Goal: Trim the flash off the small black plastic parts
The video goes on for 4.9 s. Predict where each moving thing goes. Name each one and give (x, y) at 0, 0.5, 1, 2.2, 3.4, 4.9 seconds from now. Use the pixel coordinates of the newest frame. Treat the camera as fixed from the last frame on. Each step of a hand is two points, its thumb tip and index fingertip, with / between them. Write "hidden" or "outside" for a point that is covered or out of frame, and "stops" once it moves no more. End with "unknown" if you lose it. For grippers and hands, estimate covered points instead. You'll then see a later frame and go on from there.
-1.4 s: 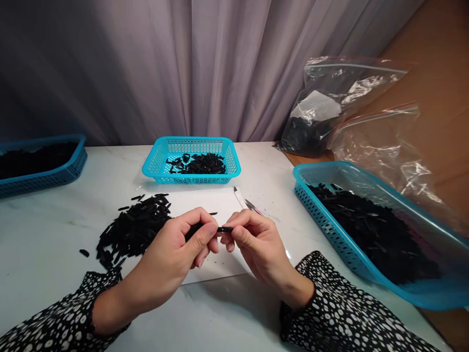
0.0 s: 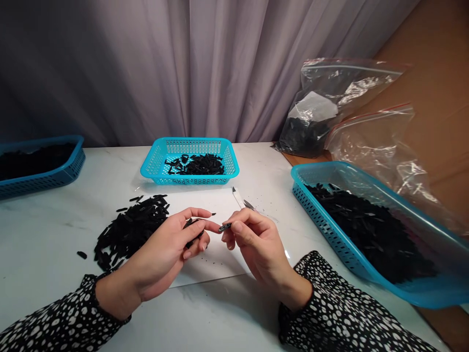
left hand: (211, 218)/(211, 217) (215, 227)/(215, 218) (214, 218)/(217, 215) (208, 228)/(214, 216) (213, 217)/(214, 217) (209, 213)/(212, 215)
right hand: (233, 222)/(230, 232) (234, 221)/(232, 233) (234, 219)/(233, 230) (224, 221)/(228, 234) (236, 216)/(237, 224) (227, 222)/(223, 229)

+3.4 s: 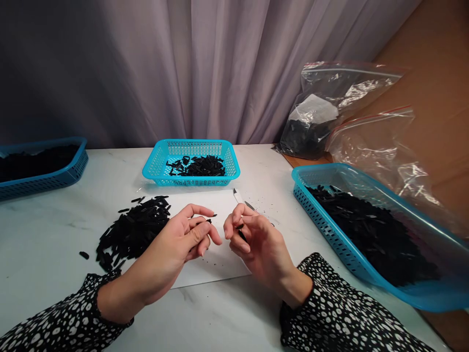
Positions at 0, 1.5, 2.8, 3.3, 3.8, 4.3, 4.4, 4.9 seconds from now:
small black plastic part: hidden hidden hidden (208, 227) (216, 229) (222, 223) (231, 224) hidden
left hand: (214, 218)/(215, 217) (210, 214)/(213, 216) (206, 229)/(212, 214) (212, 232)/(217, 213) (213, 237)/(215, 210) (218, 223)/(215, 221) (217, 223)/(213, 224) (219, 231)/(213, 225)
right hand: (237, 216)/(238, 225) (227, 222)/(224, 229) (226, 222)/(233, 234) (223, 218)/(221, 228) (222, 220)/(227, 234) (229, 217)/(238, 232) (234, 215)/(241, 230) (220, 222)/(224, 235)

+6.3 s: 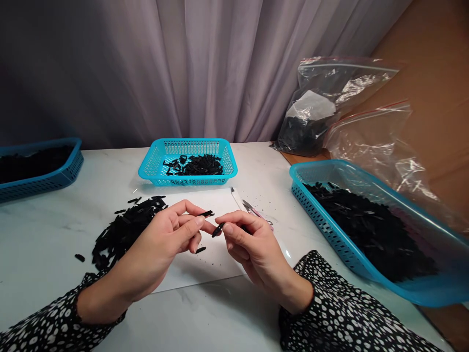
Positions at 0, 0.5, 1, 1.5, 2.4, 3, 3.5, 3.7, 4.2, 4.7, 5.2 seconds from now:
small black plastic part: (207, 214) (209, 216) (211, 217) (216, 227) hidden hidden hidden hidden hidden hidden hidden
small black plastic part: hidden hidden hidden hidden (207, 228) (218, 224) (220, 223) (223, 224) hidden hidden hidden
small black plastic part: hidden hidden hidden hidden hidden (193, 222) (197, 215) (205, 216) (212, 222) (217, 227) (215, 231)
left hand: (206, 214)/(204, 217) (209, 218)/(204, 231) (212, 221)/(204, 236) (214, 228)/(206, 244) (209, 220)/(209, 213) (204, 221)/(202, 195) (210, 216)/(199, 207) (214, 219)/(207, 213) (216, 225)/(209, 226) (216, 227)/(211, 238) (212, 220)/(208, 224)
right hand: (223, 224)/(218, 222) (225, 220)/(220, 217) (228, 215)/(221, 217) (221, 220)/(225, 232) (224, 215)/(221, 229) (222, 217)/(216, 223) (225, 219)/(218, 217) (228, 219)/(220, 217) (231, 212)/(235, 229) (222, 222)/(220, 227) (221, 225)/(228, 238)

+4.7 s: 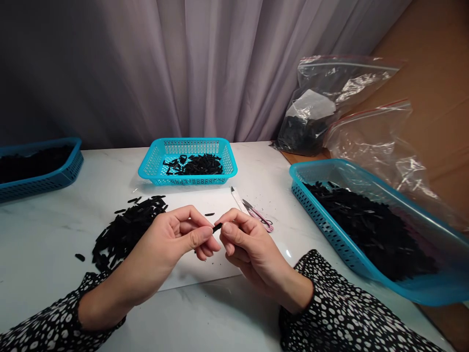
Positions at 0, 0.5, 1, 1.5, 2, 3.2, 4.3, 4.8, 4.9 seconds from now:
left hand: (216, 227)/(210, 237) (212, 219)/(208, 224) (213, 220)/(210, 226) (193, 211)/(202, 220) (213, 233)/(222, 237) (216, 233)/(211, 237) (214, 238)/(202, 248) (213, 241)/(204, 250) (212, 242)/(203, 250)
right hand: (222, 222)/(220, 227) (221, 225)/(228, 238) (222, 223)/(227, 235) (226, 230)/(210, 214) (212, 237)/(205, 214) (223, 231)/(223, 237) (212, 233)/(219, 243) stops

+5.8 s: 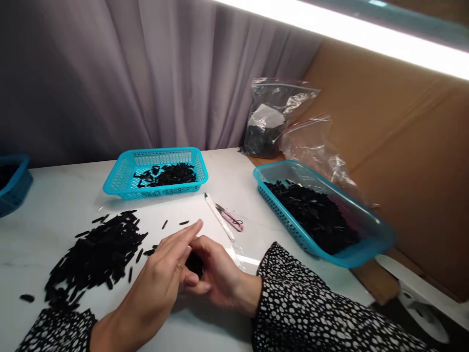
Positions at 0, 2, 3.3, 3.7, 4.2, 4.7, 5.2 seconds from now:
right hand: (184, 240)/(184, 254) (159, 275)/(157, 267) (168, 251)/(170, 251) (177, 242)/(180, 249) (166, 262)/(165, 258) (169, 254)/(169, 252) (171, 254)/(168, 256)

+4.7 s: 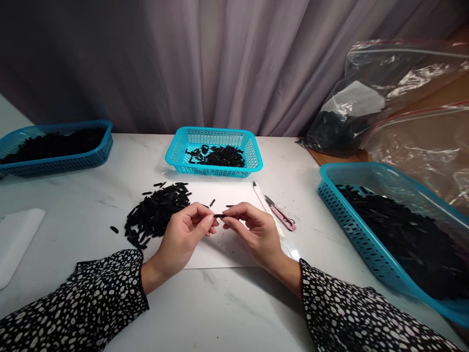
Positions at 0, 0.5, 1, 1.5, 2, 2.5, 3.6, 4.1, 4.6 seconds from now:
pink thread snips: (280, 214) (280, 214) (277, 220) (284, 200) (255, 248) (251, 244) (251, 242) (252, 244) (287, 198)
small black plastic part: (219, 216) (220, 219) (212, 219) (212, 220) (213, 222) (216, 228) (216, 232) (219, 235) (217, 231)
left hand: (215, 216)/(215, 223) (216, 216)/(218, 222) (217, 222)/(219, 211) (221, 224)/(207, 218) (223, 224)/(210, 220) (228, 230)/(215, 224) (229, 233)/(215, 229) (230, 238)/(216, 233) (227, 230)/(214, 229)
right hand: (224, 219)/(224, 218) (226, 220)/(225, 221) (264, 198)/(261, 194) (279, 192)/(265, 179) (245, 244)/(235, 219) (247, 239)/(229, 224) (248, 239)/(228, 226) (248, 241)/(224, 231) (277, 195)/(275, 192)

